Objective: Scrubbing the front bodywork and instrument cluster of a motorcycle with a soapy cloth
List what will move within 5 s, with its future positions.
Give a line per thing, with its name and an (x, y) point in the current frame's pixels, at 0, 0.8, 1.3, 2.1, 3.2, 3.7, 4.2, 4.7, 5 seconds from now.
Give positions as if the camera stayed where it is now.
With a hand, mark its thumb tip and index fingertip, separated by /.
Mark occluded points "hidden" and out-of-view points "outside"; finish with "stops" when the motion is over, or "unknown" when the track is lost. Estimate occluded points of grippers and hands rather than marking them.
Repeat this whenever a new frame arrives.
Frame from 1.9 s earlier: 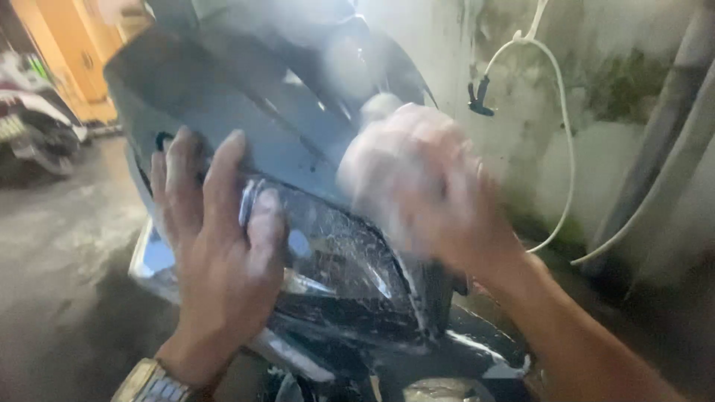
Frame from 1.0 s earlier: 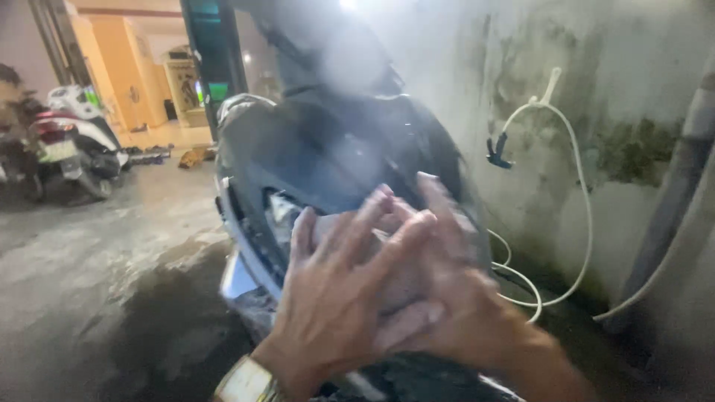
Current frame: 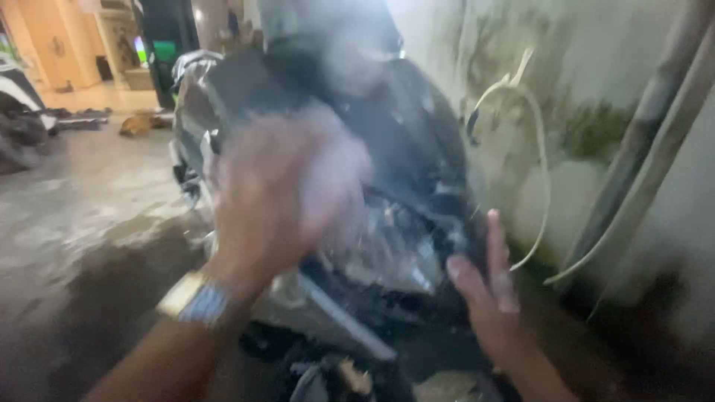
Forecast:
soapy grey-white cloth: (318, 173) outside (450, 376) (399, 376) outside outside (255, 209) (168, 162) (193, 136)
motorcycle front wheel with fender: (408, 374) (408, 374) outside outside outside stops
left hand: (355, 221)/(354, 159) outside (453, 382)/(454, 346) (413, 385)/(392, 349) outside outside (287, 245)/(278, 187) (194, 173)/(164, 120) (220, 152)/(191, 92)
right hand: (456, 261)/(491, 216) (461, 330)/(465, 326) (473, 331)/(478, 336) (459, 361)/(480, 370) outside outside/(497, 373) (390, 262)/(386, 213) (330, 234)/(344, 163) (354, 228)/(360, 156)

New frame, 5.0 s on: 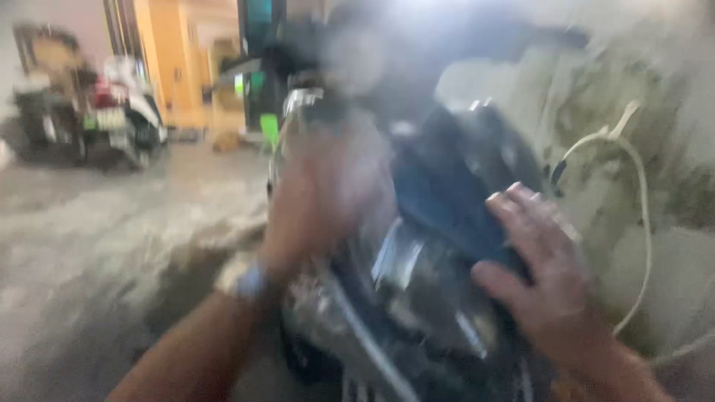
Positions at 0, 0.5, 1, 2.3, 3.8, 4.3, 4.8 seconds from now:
soapy grey-white cloth: (355, 173) (393, 213) (494, 187) (494, 133) (553, 312) (590, 269) (602, 269)
left hand: (373, 188)/(363, 137) (417, 228)/(444, 204) (492, 155)/(475, 155) (488, 288)/(431, 234) (438, 292)/(387, 248) (431, 279)/(389, 237) (449, 300)/(424, 250)
right hand: (482, 272)/(496, 205) (537, 310)/(541, 248) (573, 309)/(645, 162) (464, 164)/(470, 162) (576, 249)/(573, 261) (580, 234)/(552, 234) (579, 285)/(552, 252)

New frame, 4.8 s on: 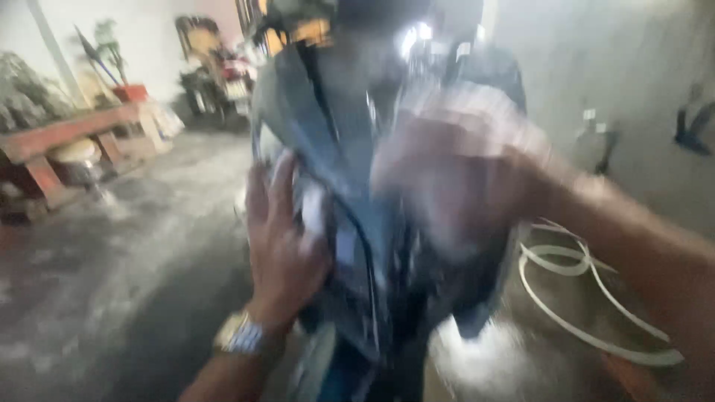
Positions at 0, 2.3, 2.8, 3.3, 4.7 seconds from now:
soapy grey-white cloth: (447, 179) (452, 197) (408, 127) (408, 131) (335, 102)
left hand: (312, 202)/(290, 154) (345, 275)/(336, 251) (351, 285)/(338, 244) (349, 272)/(324, 222) (359, 114)/(357, 74)
right hand: (414, 192)/(394, 157) (476, 148)/(480, 146) (426, 142)/(411, 123) (421, 105)/(414, 80) (431, 86)/(420, 59)

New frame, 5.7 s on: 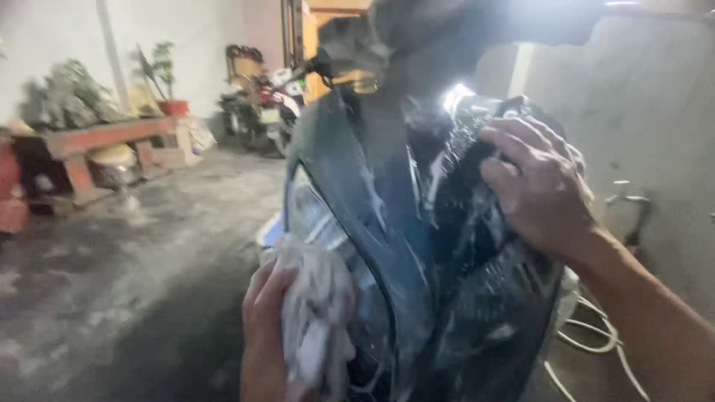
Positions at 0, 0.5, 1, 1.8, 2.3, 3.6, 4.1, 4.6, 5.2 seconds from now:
soapy grey-white cloth: (315, 313) (290, 203) (391, 205) (430, 220) (419, 284) (451, 242) (509, 235) (516, 138) (535, 169)
left hand: (312, 281)/(303, 232) (303, 216)/(296, 187) (387, 258)/(395, 202) (436, 266)/(452, 209) (406, 307)/(409, 233) (446, 218)/(429, 142) (433, 241)/(430, 203) (414, 227)/(402, 170) (416, 231)/(417, 187)
right hand: (493, 162)/(484, 137) (495, 172)/(494, 166) (494, 163)/(483, 146) (499, 162)/(485, 143) (501, 159)/(486, 141) (409, 300)/(437, 209) (574, 181)/(575, 151) (494, 186)/(474, 191) (545, 149)/(538, 135)

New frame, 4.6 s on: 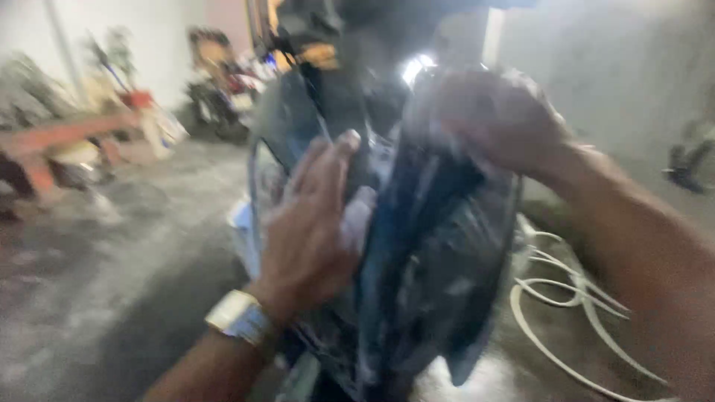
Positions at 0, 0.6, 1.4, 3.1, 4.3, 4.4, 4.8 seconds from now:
soapy grey-white cloth: (464, 112) (490, 142) (486, 134) (471, 223) (428, 302) (459, 238) (456, 220)
left hand: (375, 207)/(359, 152) (377, 210)/(376, 168) (366, 206)/(371, 170) (356, 196)/(362, 168) (350, 211)/(364, 183) (344, 210)/(360, 179) (338, 208)/(357, 180)
right hand: (447, 160)/(430, 166) (499, 122)/(491, 108) (471, 171)/(472, 136) (458, 243)/(473, 196) (466, 179)/(471, 174) (471, 189)/(474, 187) (432, 222)/(436, 230)

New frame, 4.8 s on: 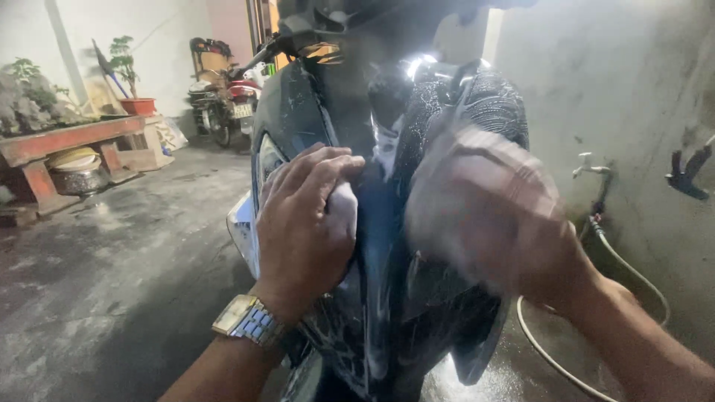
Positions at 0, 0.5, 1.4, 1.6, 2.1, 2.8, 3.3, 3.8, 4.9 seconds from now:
soapy grey-white cloth: (464, 201) (392, 214) (357, 161) (402, 259) (322, 179) (288, 263) (263, 209) (278, 271) (310, 166)
left hand: (339, 194)/(358, 165) (417, 219)/(340, 69) (365, 190)/(362, 145) (402, 258)/(403, 193) (309, 196)/(302, 170) (274, 249)/(270, 223) (230, 216)/(239, 197) (259, 251)/(247, 215) (310, 177)/(312, 138)
right hand: (439, 202)/(442, 213) (372, 196)/(349, 187) (429, 136)/(414, 111) (429, 134)/(417, 111) (430, 134)/(419, 111) (431, 137)/(422, 111) stops

